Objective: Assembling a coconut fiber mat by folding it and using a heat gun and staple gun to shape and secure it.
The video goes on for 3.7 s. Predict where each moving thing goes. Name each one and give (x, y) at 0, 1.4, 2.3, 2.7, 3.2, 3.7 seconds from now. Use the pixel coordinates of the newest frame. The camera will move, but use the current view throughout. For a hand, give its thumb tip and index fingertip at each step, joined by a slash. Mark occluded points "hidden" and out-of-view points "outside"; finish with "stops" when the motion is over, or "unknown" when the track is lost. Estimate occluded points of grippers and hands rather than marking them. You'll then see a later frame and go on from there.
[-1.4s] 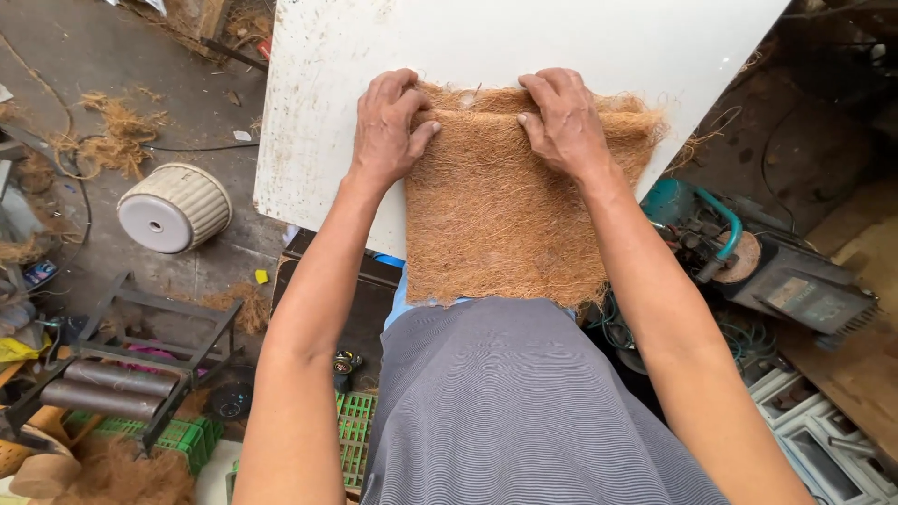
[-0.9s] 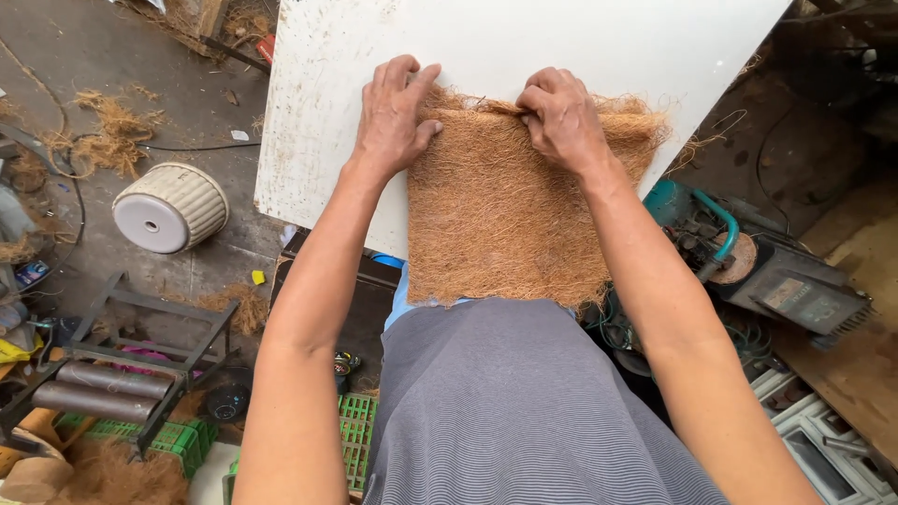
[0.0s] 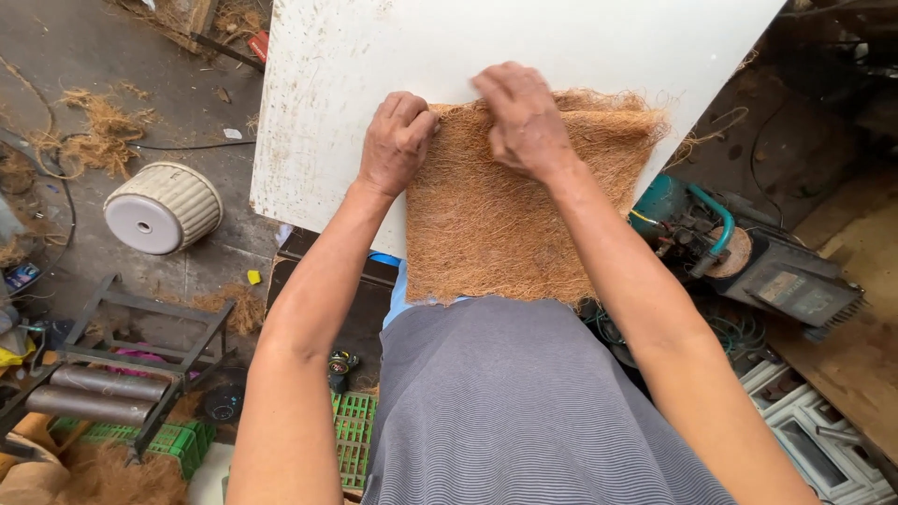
left hand: (433, 113)/(426, 126) (406, 110)/(416, 112) (413, 114)/(419, 121) (434, 123)/(444, 105) (459, 118)/(451, 103) (488, 115)/(488, 119)
right hand: (499, 105)/(474, 78) (448, 103)/(454, 111) (479, 117)/(489, 108) (484, 120)/(489, 96) (490, 112)/(499, 94) (524, 124)/(527, 109)

